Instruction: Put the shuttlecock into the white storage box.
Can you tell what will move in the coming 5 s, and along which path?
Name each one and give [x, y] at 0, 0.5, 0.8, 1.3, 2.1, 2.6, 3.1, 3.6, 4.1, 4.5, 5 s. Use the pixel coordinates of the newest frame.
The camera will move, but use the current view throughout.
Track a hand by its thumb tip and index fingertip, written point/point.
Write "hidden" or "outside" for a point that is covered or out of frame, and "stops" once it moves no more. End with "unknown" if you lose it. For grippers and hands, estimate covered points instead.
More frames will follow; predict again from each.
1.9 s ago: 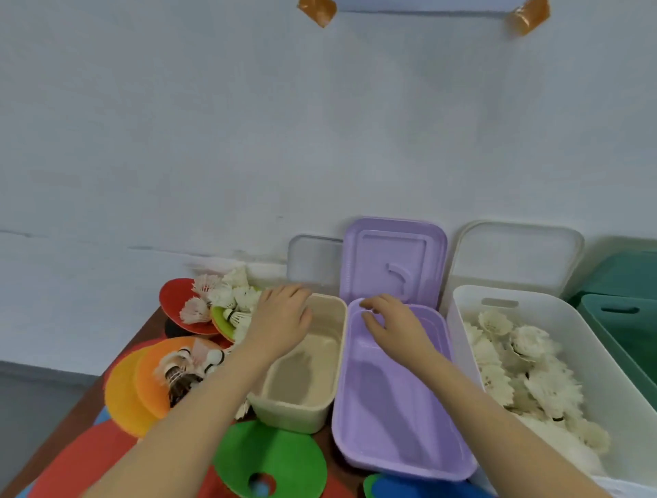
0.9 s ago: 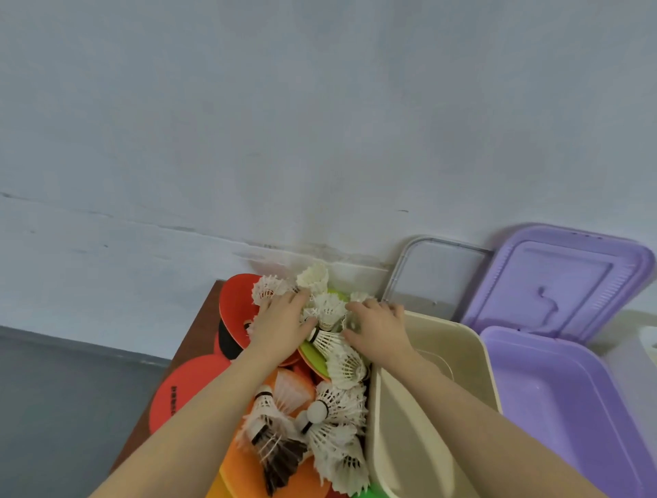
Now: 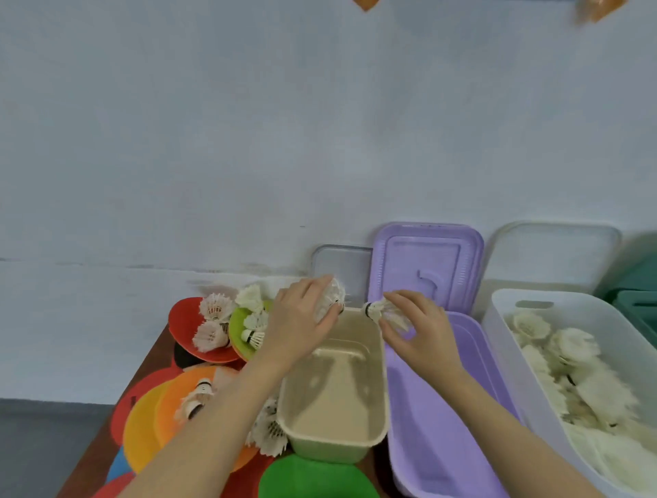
white shuttlecock: [332, 295] [568, 337] [581, 359] [558, 365] hidden hidden hidden hidden hidden hidden hidden
white shuttlecock: [388, 313] [618, 349] outside hidden hidden hidden hidden hidden hidden hidden hidden
white shuttlecock: [249, 298] [249, 298] [249, 298] [249, 298] [249, 298] [249, 298] [249, 298] [250, 294] [271, 286] [415, 304] [559, 336]
white shuttlecock: [275, 357] [275, 357] [275, 357] [275, 357] [275, 357] [275, 357] [276, 357] [273, 336] [315, 331] [480, 343] [617, 374]
left hand: [338, 304]/[330, 280] [585, 346]/[556, 304] [595, 374]/[598, 346] [574, 395]/[544, 363] [386, 359]/[371, 327] [246, 330]/[250, 311] [255, 331]/[259, 313] [255, 307]/[257, 295] [274, 305]/[278, 294] [426, 324]/[427, 314] [586, 360]/[573, 343]
right hand: [383, 319]/[385, 298] [604, 353]/[604, 326] [636, 384]/[623, 357] [609, 414]/[579, 384] [428, 360]/[414, 341] [283, 326]/[281, 310] [290, 348]/[286, 348] [284, 319]/[276, 315] [330, 314]/[324, 308] [502, 326]/[491, 319] [627, 354]/[613, 344]

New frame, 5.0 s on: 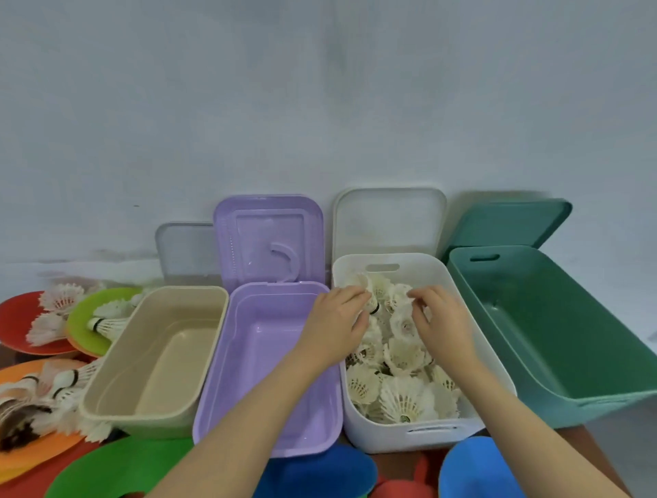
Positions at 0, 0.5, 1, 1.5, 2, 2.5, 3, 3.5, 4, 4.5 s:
white shuttlecock: [363, 293] [363, 319] stops
white shuttlecock: [46, 329] [46, 329] [46, 329] [46, 329] [46, 329] [57, 336] [43, 322] [105, 294] [334, 305] [390, 361]
white shuttlecock: [113, 309] [113, 309] [113, 309] [113, 309] [113, 309] [109, 306] [79, 292] [147, 282] [375, 284] [410, 336]
left hand: [367, 311]/[370, 297] [367, 324]/[359, 303] [256, 310]/[258, 291] [85, 301]/[97, 289] [36, 320]/[41, 300] [48, 327]/[54, 321] [28, 309]/[31, 307] [82, 273]/[93, 272] [325, 283]/[327, 286] [390, 351]/[380, 354]
right hand: [415, 302]/[407, 294] [399, 335]/[402, 308] [313, 309]/[311, 291] [136, 298]/[148, 286] [72, 323]/[90, 296] [103, 311]/[101, 317] [78, 288]/[81, 295] [152, 281]/[154, 284] [392, 289]/[385, 284] [427, 350]/[421, 356]

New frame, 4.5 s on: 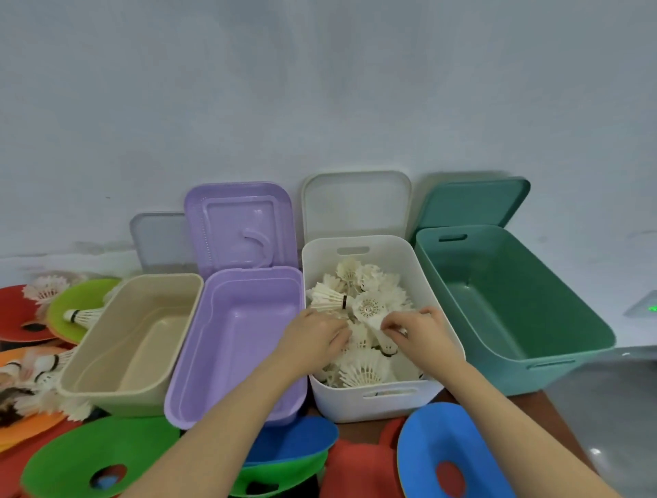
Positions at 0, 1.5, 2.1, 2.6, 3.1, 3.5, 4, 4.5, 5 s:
white shuttlecock: outside outside [9, 374] [9, 365] [54, 316] [231, 292] [336, 275] hidden hidden
white shuttlecock: [61, 359] [61, 359] [58, 358] [62, 352] [85, 319] [268, 294] [364, 274] hidden hidden
left hand: [349, 324]/[343, 329] outside/[6, 408] outside outside [5, 301]/[25, 296] [208, 274]/[218, 270] [329, 263]/[330, 262] [328, 279]/[330, 267] [236, 290]/[241, 279]
right hand: [385, 323]/[380, 329] [65, 403]/[70, 386] [20, 351]/[23, 335] [12, 351]/[23, 343] [47, 316]/[61, 303] [255, 289]/[260, 275] [368, 271]/[364, 256] [352, 293]/[349, 273] [289, 288]/[285, 269]

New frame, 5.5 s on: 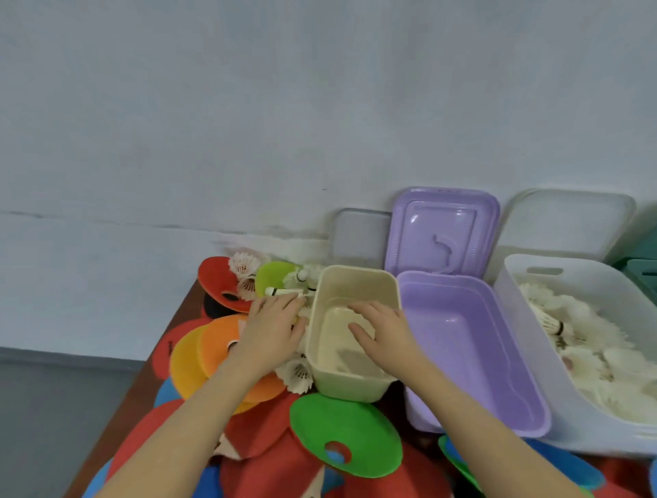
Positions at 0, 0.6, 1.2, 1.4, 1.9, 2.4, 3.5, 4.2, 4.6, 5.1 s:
black-feathered shuttlecock: [243, 362] [243, 362] [232, 380] [228, 389] [236, 353] [431, 318] [595, 383] [584, 368] [578, 360] [578, 360]
white shuttlecock: hidden [260, 348] [256, 366] [257, 368] [274, 341] [482, 324] [640, 375] hidden hidden hidden
left hand: [307, 315]/[307, 299] [240, 355]/[247, 334] [232, 368]/[237, 349] [227, 369]/[238, 365] [227, 332]/[236, 330] [423, 290]/[419, 299] [619, 384]/[593, 365] [485, 329]/[463, 318] [317, 326]/[318, 314] [253, 372]/[262, 346]
right hand: [350, 322]/[345, 307] [255, 353]/[271, 323] [257, 377]/[261, 358] [256, 374]/[260, 352] [269, 346]/[276, 323] [472, 326]/[466, 306] [646, 374]/[626, 344] [533, 335]/[523, 307] [365, 327]/[362, 314] [263, 373]/[266, 345]

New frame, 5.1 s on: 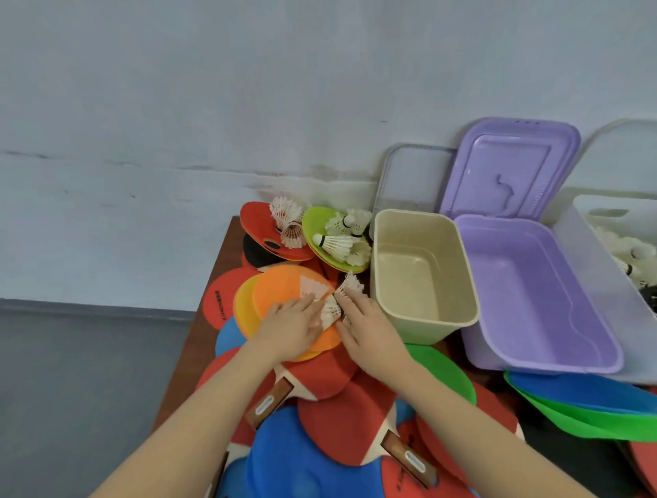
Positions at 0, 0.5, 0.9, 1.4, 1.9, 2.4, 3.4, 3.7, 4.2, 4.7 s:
white shuttlecock: [330, 311] [323, 317] [313, 314] [327, 279] [509, 243] outside hidden hidden hidden hidden
white shuttlecock: [355, 319] [352, 314] [349, 318] [371, 287] [569, 263] outside hidden hidden hidden hidden
orange disc cone: [293, 303] [293, 303] [293, 303] [243, 321] [266, 314] stops
white shuttlecock: [313, 289] [313, 289] [313, 289] [241, 315] stops
white shuttlecock: [350, 286] [350, 286] [350, 286] [252, 294] [275, 305] stops
left hand: [323, 320]/[324, 293] [321, 323]/[322, 303] [312, 325]/[312, 302] [324, 291]/[322, 271] [513, 257]/[507, 236] outside [603, 271]/[561, 244] [470, 267]/[442, 249] [317, 234]/[314, 215] [283, 211]/[283, 198]
right hand: [339, 320]/[336, 293] [337, 346]/[343, 318] [338, 343]/[338, 325] [366, 311]/[364, 294] [580, 284]/[584, 247] outside [636, 269]/[631, 243] [516, 266]/[510, 247] [363, 241]/[365, 226] [321, 233]/[321, 218]

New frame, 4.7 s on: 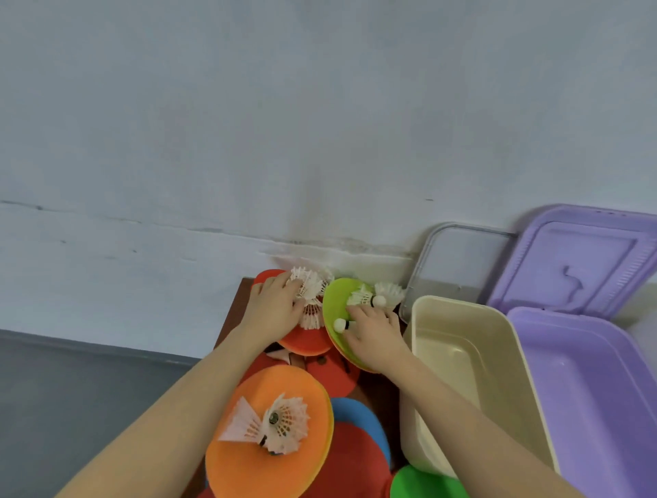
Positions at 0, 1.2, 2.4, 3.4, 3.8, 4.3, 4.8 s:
white shuttlecock: [305, 283] [325, 277] outside hidden hidden hidden hidden
white shuttlecock: [350, 328] [386, 315] outside hidden hidden hidden hidden
left hand: [302, 295]/[302, 276] [336, 298]/[322, 268] outside outside [553, 374]/[509, 338] [345, 329]/[340, 298] [379, 311]/[371, 292]
right hand: [346, 324]/[346, 301] [381, 317]/[379, 300] outside outside [611, 374]/[577, 345] [396, 329]/[391, 309] [392, 286]/[390, 273]

